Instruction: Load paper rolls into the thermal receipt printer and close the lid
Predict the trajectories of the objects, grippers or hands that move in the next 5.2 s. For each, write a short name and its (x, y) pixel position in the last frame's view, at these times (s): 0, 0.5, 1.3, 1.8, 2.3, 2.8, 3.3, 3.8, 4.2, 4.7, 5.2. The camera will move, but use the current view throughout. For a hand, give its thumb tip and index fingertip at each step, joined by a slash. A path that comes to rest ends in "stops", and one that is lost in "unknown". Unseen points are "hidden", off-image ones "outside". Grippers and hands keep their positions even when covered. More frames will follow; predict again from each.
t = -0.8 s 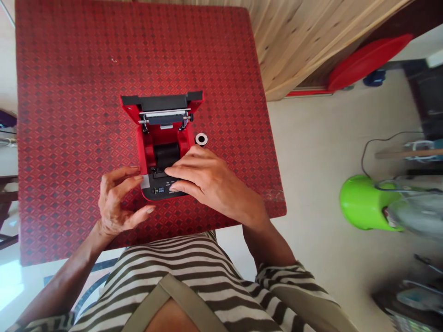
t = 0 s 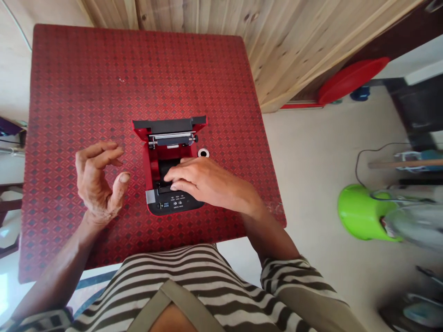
black paper roll with white ends: (170, 167) (169, 169) hidden hidden hidden hidden (169, 169) (165, 170) (230, 175) (205, 184) (206, 184)
right hand: (170, 184)/(169, 188) (178, 183)/(170, 186) (181, 203)/(173, 197) (212, 184)/(207, 181) (204, 178)/(202, 183) (204, 179)/(201, 182) (184, 169)/(173, 169) (168, 166)/(165, 167) (221, 186)/(223, 169) (205, 190)/(199, 183) (201, 163)/(200, 147)

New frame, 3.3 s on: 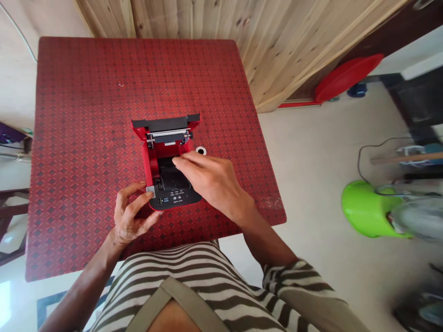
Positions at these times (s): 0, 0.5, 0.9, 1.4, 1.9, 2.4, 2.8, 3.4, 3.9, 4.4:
black paper roll with white ends: (201, 152) (201, 152) (201, 152) (201, 152) (201, 153) (221, 160) (165, 170) (165, 161) (169, 159) hidden
black paper roll with white ends: (168, 166) (164, 168) (225, 169) (204, 181) stops
left hand: (160, 207)/(150, 194) (161, 208)/(150, 190) (161, 207)/(150, 190) (168, 206)/(149, 179) (165, 205)/(148, 180) (165, 205)/(149, 181) (166, 206)/(149, 181) (167, 211)/(150, 181) (141, 170)/(117, 97) (174, 215)/(172, 177)
right hand: (183, 166)/(173, 166) (167, 164)/(165, 165) (218, 180)/(218, 163) (204, 187)/(198, 180) (199, 162)/(198, 146) (212, 179)/(202, 147) (171, 163)/(168, 167) (176, 186)/(164, 180) (178, 186)/(177, 190) (182, 192)/(178, 197)

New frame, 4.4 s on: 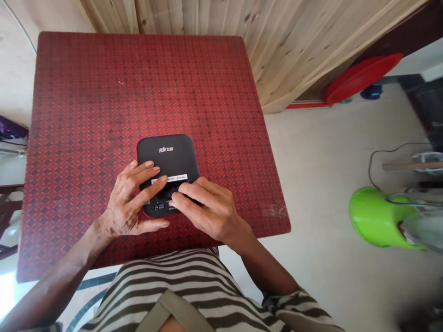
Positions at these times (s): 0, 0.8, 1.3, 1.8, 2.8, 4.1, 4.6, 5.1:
left hand: (169, 223)/(167, 182) (150, 225)/(130, 188) (123, 257)/(112, 233) (121, 217)/(112, 179) unknown
right hand: (178, 199)/(174, 204) (253, 190)/(243, 186) (259, 206)/(251, 200) (241, 150)/(230, 147) (225, 145)/(212, 150) (221, 148)/(207, 152) (214, 150)/(202, 148) (203, 139)/(177, 151)

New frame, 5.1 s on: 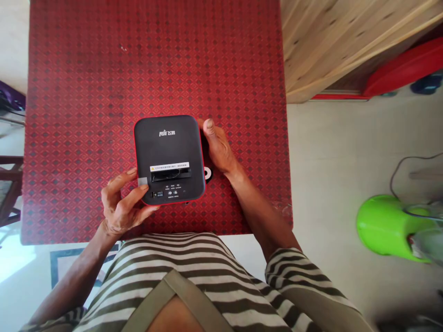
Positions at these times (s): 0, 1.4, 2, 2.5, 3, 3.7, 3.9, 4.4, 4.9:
red and black receipt printer: (170, 160) (168, 149) (165, 152) (166, 151) (166, 149) (166, 148) (166, 149) (170, 149) (171, 148)
black paper roll with white ends: hidden (169, 154) (164, 153) (160, 152) (210, 144) (205, 146) stops
black paper roll with white ends: (207, 173) (207, 173) (207, 173) (207, 173) (207, 173) (206, 172) (227, 180) (161, 152) (162, 155)
left hand: (158, 204)/(145, 190) (153, 202)/(140, 183) (161, 199)/(140, 176) (163, 196)/(142, 175) (163, 198)/(141, 176) (163, 198)/(142, 175) (163, 199)/(142, 176) stops
right hand: (207, 119)/(178, 133) (260, 137)/(226, 140) (164, 148)/(158, 152) (167, 153)/(158, 155) (203, 151)/(205, 142) (204, 177)/(198, 169) (215, 185)/(212, 169) (166, 148)/(163, 154) (167, 145)/(162, 149)

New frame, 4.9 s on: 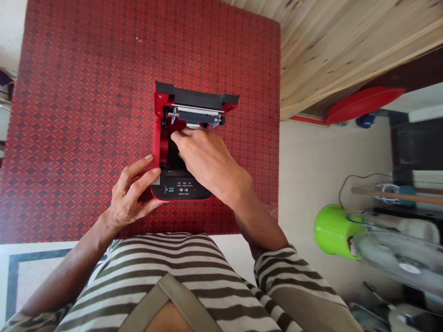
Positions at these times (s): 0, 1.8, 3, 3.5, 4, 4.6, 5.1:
red and black receipt printer: (186, 146) (185, 148) (181, 157) (182, 158) (182, 156) (184, 147) (186, 148)
black paper roll with white ends: (176, 152) (187, 151) hidden hidden hidden (181, 150) (175, 149)
left hand: (167, 198)/(156, 171) (173, 114)/(174, 32) (158, 202)/(137, 167) (162, 200)/(155, 179) (164, 199)/(153, 176) (162, 198)/(156, 177) (165, 201)/(155, 177)
right hand: (182, 143)/(173, 146) (182, 188)/(172, 182) (232, 180)/(225, 189) (224, 172)/(223, 186) (223, 172)/(221, 185) (190, 142)/(177, 142) (183, 139)/(174, 143)

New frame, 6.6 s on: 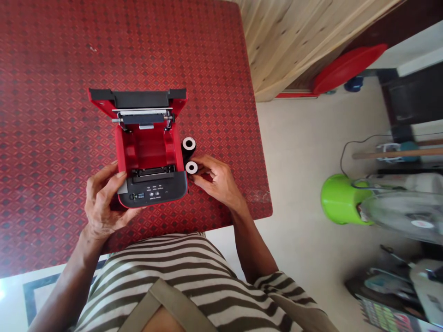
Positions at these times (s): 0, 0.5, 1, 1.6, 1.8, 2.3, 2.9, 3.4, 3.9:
red and black receipt printer: (148, 151) (148, 153) (152, 152) (156, 151) (154, 151) (153, 151) (149, 152) (151, 160) (151, 161)
black paper roll with white ends: (188, 146) (186, 145) (199, 165) (146, 157) (145, 157) (142, 150) (145, 151) hidden hidden
left hand: (149, 204)/(123, 176) (148, 202)/(123, 175) (147, 202)/(123, 175) (145, 202)/(123, 176) (148, 205)/(124, 176) (148, 208)/(124, 176) (111, 125)/(99, 51) (141, 212)/(143, 169) (149, 217)/(146, 172)
right hand: (194, 176)/(188, 165) (185, 152)/(178, 139) (183, 171)/(169, 146) (152, 145)/(146, 151) (151, 146)/(146, 153) (149, 189)/(142, 179) (153, 186)/(148, 188) (149, 196)/(149, 196) (150, 202)/(157, 189)

